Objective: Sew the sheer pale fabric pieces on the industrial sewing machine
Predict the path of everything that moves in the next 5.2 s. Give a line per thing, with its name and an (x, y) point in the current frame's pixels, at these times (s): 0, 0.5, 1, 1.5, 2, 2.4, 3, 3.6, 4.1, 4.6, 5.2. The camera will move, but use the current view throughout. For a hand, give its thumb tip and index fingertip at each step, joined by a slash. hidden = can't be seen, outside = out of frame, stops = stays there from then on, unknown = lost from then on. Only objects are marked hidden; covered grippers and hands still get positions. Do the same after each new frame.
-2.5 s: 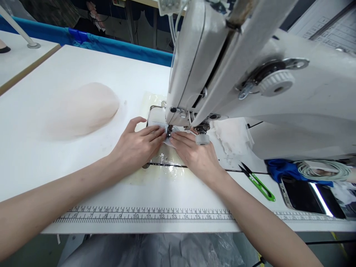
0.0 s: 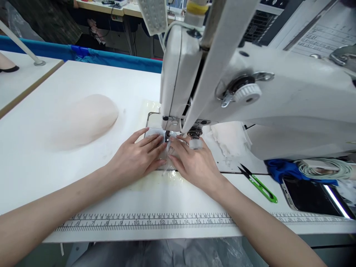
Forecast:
sheer pale pink fabric piece: (167, 147) (166, 151) (164, 151) (168, 147) (167, 154) (167, 152) (166, 149) (165, 147) (164, 144) (164, 142) (165, 139)
left hand: (166, 160)/(168, 144) (160, 163)/(166, 156) (153, 157)/(167, 150) (163, 143)/(168, 148) (158, 165)/(169, 156) (160, 165)/(169, 155) (158, 162)/(168, 154) (161, 163)/(166, 154) (163, 161)/(165, 148) (161, 158)/(165, 148) (163, 151)/(164, 138)
right hand: (172, 154)/(173, 151) (170, 166)/(169, 156) (173, 159)/(168, 161) (176, 144)/(172, 148) (174, 162)/(168, 164) (173, 161)/(169, 163) (174, 157)/(169, 155) (173, 156)/(169, 154) (178, 152)/(168, 149) (183, 153)/(167, 148) (183, 150)/(172, 146)

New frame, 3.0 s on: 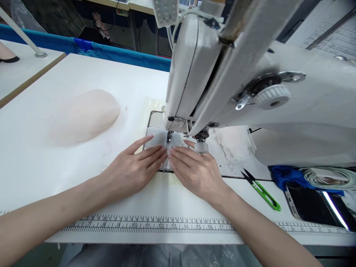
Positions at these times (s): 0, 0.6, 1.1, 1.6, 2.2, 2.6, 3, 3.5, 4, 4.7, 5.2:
sheer pale pink fabric piece: (168, 150) (167, 147) (166, 144) (165, 142) (167, 139) (162, 143) (165, 155) (167, 157) (170, 159) (165, 166) (165, 165)
left hand: (158, 163)/(169, 155) (161, 164)/(168, 154) (164, 162)/(167, 148) (162, 159)/(167, 148) (164, 151)/(166, 138) (164, 165)/(161, 156) (158, 156)/(150, 147) (159, 150)/(156, 151) (159, 155)/(159, 158) (154, 159)/(156, 162) (154, 163)/(161, 166)
right hand: (175, 158)/(170, 156) (175, 158)/(170, 155) (179, 154)/(170, 150) (185, 155)/(169, 148) (185, 151)/(174, 146) (185, 156)/(165, 149) (197, 163)/(187, 178) (171, 164)/(166, 144) (172, 162)/(168, 147) (172, 164)/(168, 164) (173, 167)/(167, 160)

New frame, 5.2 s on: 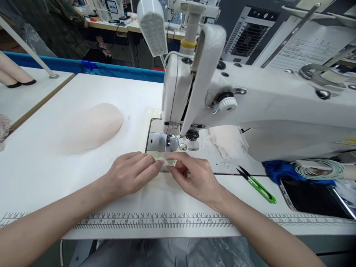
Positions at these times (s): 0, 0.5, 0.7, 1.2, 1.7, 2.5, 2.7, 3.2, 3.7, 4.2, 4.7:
sheer pale pink fabric piece: (165, 164) (164, 164) (165, 166) (166, 170) (169, 182) (171, 164) (170, 162) (171, 158) stops
left hand: (156, 162)/(161, 165) (157, 162)/(162, 168) (157, 162)/(161, 168) (158, 163)/(164, 165) (166, 175)/(165, 180) (165, 169)/(171, 162) (166, 165)/(171, 157) (166, 163)/(169, 154) (166, 160)/(169, 153) stops
right hand: (172, 166)/(166, 160) (174, 166)/(165, 163) (174, 166)/(165, 164) (174, 168)/(168, 172) (177, 179)/(174, 187) (174, 153)/(173, 155) (177, 153)/(174, 150) (176, 153)/(171, 145) (177, 151)/(171, 142) stops

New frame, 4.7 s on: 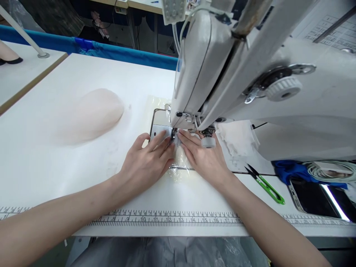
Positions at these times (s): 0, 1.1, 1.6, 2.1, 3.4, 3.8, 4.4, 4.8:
sheer pale pink fabric piece: (176, 151) (179, 147) (176, 156) (175, 151) (173, 145) (174, 142) (171, 145) (170, 149)
left hand: (172, 154)/(175, 145) (171, 141)/(172, 149) (171, 161)/(176, 150) (171, 161)/(176, 147) (171, 156)/(173, 143) (171, 156)/(174, 142) (162, 149)/(166, 135) (162, 147)/(165, 136)
right hand: (184, 144)/(177, 134) (184, 147)/(181, 149) (185, 154)/(179, 155) (185, 152)/(179, 152) (188, 152)/(177, 143) (188, 151)/(177, 141) (199, 143)/(190, 142) (195, 151)/(179, 153)

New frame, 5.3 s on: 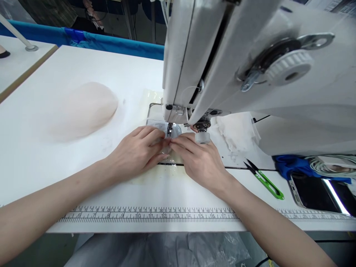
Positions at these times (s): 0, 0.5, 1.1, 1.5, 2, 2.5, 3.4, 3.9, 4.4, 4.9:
sheer pale pink fabric piece: (167, 144) (169, 142) (169, 139) (166, 142) (168, 141) (168, 140) (166, 136) (166, 133) (158, 132) (100, 176)
left hand: (166, 154)/(169, 142) (168, 158)/(170, 139) (168, 158)/(171, 138) (162, 151)/(168, 142) (162, 156)/(168, 145) (163, 154)/(169, 142) (164, 157)/(167, 144) (166, 151)/(167, 135) (145, 132)/(150, 132) (97, 144)/(110, 151)
right hand: (186, 147)/(171, 145) (188, 146)/(173, 140) (189, 146)/(173, 135) (179, 145)/(170, 140) (173, 154)/(170, 148) (174, 152)/(169, 144) (185, 145)/(170, 141) (185, 144)/(175, 139) (187, 144)/(173, 135) (105, 144)/(110, 164)

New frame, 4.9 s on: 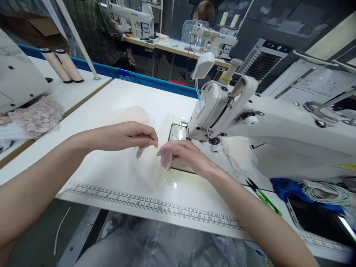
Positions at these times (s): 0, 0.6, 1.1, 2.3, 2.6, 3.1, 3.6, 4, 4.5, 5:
sheer pale pink fabric piece: (153, 163) (117, 126) (130, 122) (128, 125) stops
left hand: (155, 143)/(156, 150) (120, 101)/(120, 106) (131, 106)/(133, 107) (143, 123)/(147, 113) (143, 123)/(147, 113) unknown
right hand: (165, 143)/(159, 157) (135, 114)/(131, 118) (148, 114)/(148, 114) (147, 116)/(147, 114) (146, 116)/(147, 114) (146, 116)/(147, 114) (145, 117)/(148, 114) (145, 116)/(147, 115) (148, 114)/(150, 114) (151, 111)/(153, 112)

